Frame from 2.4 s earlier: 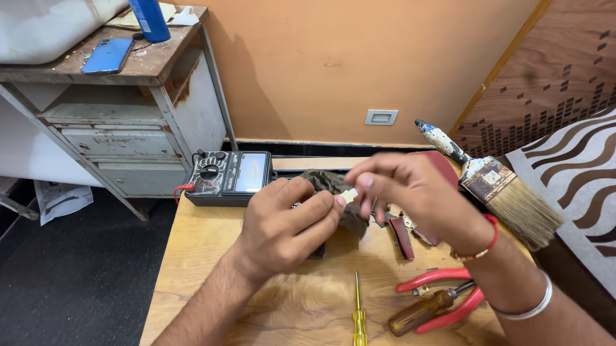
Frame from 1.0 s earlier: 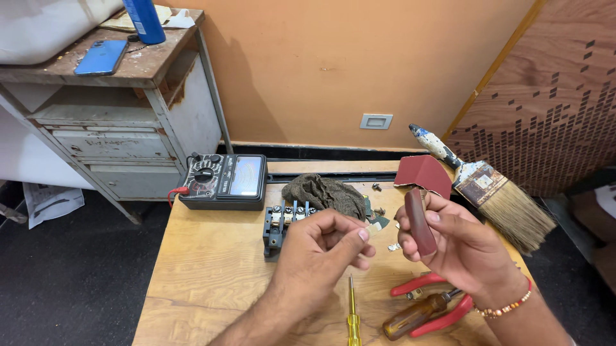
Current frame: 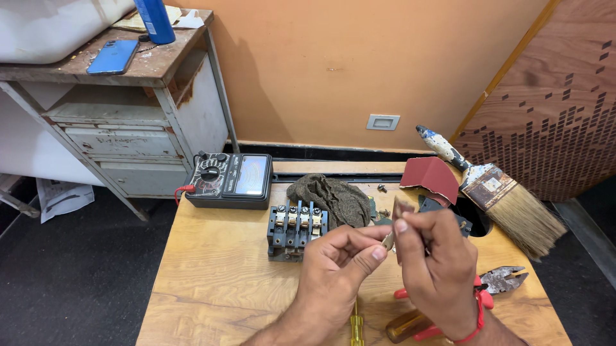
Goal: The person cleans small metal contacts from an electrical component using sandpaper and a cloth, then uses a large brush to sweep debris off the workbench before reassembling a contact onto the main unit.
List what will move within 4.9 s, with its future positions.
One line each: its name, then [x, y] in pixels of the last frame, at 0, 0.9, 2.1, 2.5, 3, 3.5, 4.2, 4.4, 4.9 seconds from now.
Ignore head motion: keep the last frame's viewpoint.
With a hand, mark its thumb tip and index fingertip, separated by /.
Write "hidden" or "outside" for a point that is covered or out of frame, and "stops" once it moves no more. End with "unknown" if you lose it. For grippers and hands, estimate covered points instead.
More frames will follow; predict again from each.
small flat metal contact: [388, 241] [373, 228] [362, 219] [372, 227] [376, 234] [375, 240] [373, 231] stops
folded maroon sandpaper strip: [399, 219] [379, 218] [404, 229] [395, 237] [386, 233] [383, 237] [380, 248] [375, 257] [380, 257]
left hand: [381, 250]/[380, 248] [370, 238]/[373, 238] [354, 229]/[353, 228] [366, 235]/[363, 235] [373, 245]/[375, 239] [374, 248]/[376, 245] [366, 245]/[371, 245] [361, 236]/[367, 238] [365, 239]/[370, 242]
right hand: [404, 227]/[411, 229] [388, 234]/[390, 227] [420, 229]/[416, 219] [398, 239]/[397, 235] [386, 234]/[387, 232] [388, 233]/[385, 228] [382, 243]/[379, 240] [374, 251]/[371, 248] [379, 244]/[379, 242]

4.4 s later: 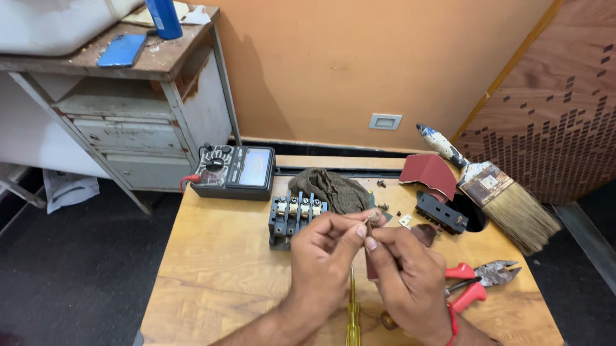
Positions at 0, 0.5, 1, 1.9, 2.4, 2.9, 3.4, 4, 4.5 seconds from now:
folded maroon sandpaper strip: [372, 245] [377, 245] [380, 242] [380, 249] [375, 246] [405, 219] [376, 233] [383, 217] [380, 222]
left hand: [360, 228]/[365, 230] [363, 231]/[368, 234] [366, 232]/[369, 234] [369, 234]/[372, 237] [366, 231]/[369, 233] [361, 225]/[365, 231] [365, 231]/[369, 229] [366, 229]/[369, 226] [324, 249]/[324, 246]
right hand: [372, 242]/[369, 239] [376, 236]/[377, 234] [382, 236]/[380, 235] [382, 243]/[380, 238] [375, 243]/[375, 237] [410, 211]/[406, 209] [381, 236]/[381, 227] [387, 223]/[388, 214] [352, 216]/[344, 204]

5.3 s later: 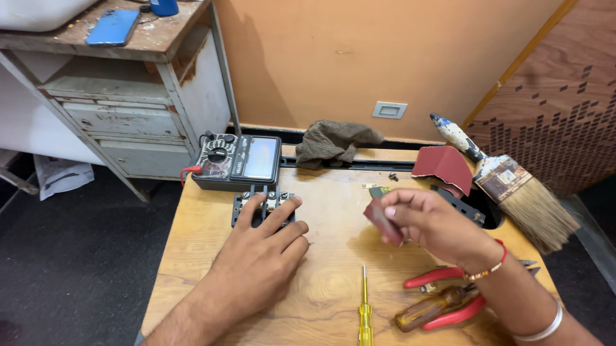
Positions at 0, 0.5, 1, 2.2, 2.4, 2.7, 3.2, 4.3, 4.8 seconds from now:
small flat metal contact: hidden hidden hidden [324, 264] [325, 259] [328, 254] [331, 247] [337, 238] [340, 236]
folded maroon sandpaper strip: [383, 222] hidden hidden [327, 255] [332, 248] [331, 245] [336, 242] stops
dark olive cloth rag: [334, 142] [319, 136] [323, 184] [352, 178] stops
grey contactor block with screw terminals: [263, 211] [259, 211] [256, 216] [244, 227] stops
left hand: [298, 257]/[300, 245] [298, 251]/[301, 239] [297, 244]/[297, 231] [310, 280]/[310, 261] [311, 307]/[316, 292] [307, 292]/[316, 275] [317, 258]/[312, 250] [322, 280]/[324, 253] [313, 284]/[318, 248]
right hand: [391, 210]/[380, 214] [331, 149]/[332, 154] [365, 209]/[366, 216] [326, 252]/[323, 259] [335, 241]/[330, 235] [338, 239]/[333, 233] [345, 257]/[334, 239] [366, 255]/[345, 234] [358, 270]/[341, 235]

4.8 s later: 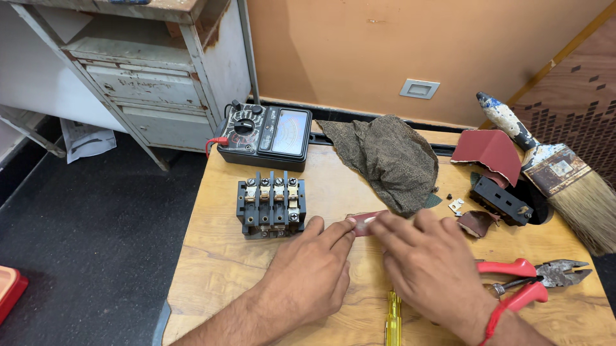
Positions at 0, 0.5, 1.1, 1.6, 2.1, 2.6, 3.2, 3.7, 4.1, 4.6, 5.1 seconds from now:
small flat metal contact: [371, 220] [379, 214] [384, 215] [379, 215] [364, 228] [358, 233] [362, 231] [377, 222] [388, 216] [393, 219] [398, 222]
left hand: [341, 269]/[346, 232] [339, 275]/[344, 235] [345, 281]/[349, 235] [343, 277]/[344, 231] [342, 271]/[347, 232] [344, 272]/[345, 231] [343, 271]/[346, 230] [348, 272]/[342, 234] [350, 271]/[343, 237] stops
right hand: [390, 257]/[372, 219] [401, 246]/[385, 211] [404, 246]/[388, 217] [402, 250]/[383, 215] [398, 259]/[372, 226] [385, 272]/[367, 235] [392, 260]/[370, 236] [401, 247]/[387, 219] [408, 231]/[395, 221] [398, 220]/[398, 204] [414, 217]/[405, 205]

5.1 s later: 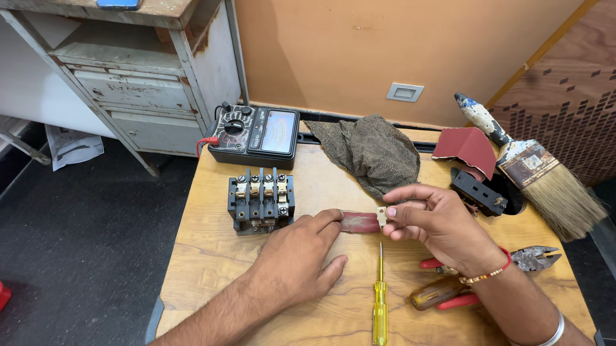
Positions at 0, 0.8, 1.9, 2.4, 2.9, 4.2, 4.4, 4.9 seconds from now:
small flat metal contact: [382, 216] [359, 220] [354, 215] [354, 216] [377, 204] [355, 213] stops
folded maroon sandpaper strip: [360, 223] [353, 216] [353, 215] [349, 220] [360, 221] [346, 217] stops
left hand: [340, 263]/[333, 228] [340, 266]/[336, 226] [344, 277]/[335, 226] [344, 281]/[334, 227] [348, 274]/[335, 236] [345, 275]/[332, 224] [343, 276]/[333, 224] [343, 280]/[333, 231]
right hand: [396, 210]/[388, 200] [369, 241]/[355, 224] [383, 242]/[361, 208] [382, 249]/[359, 216] [387, 214]/[382, 202] [372, 243]/[359, 219] [377, 235]/[376, 220] [379, 242]/[370, 229]

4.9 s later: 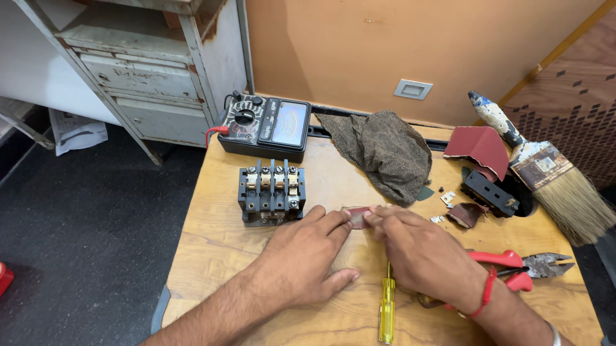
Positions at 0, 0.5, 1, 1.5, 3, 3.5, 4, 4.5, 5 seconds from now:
right hand: [389, 241]/[380, 227] [399, 233]/[400, 231] [377, 259]/[362, 218] [386, 259]/[368, 224] [386, 250]/[370, 218] [389, 252]/[369, 213] [380, 252]/[371, 230] [395, 243]/[393, 239] [389, 253]/[379, 237]

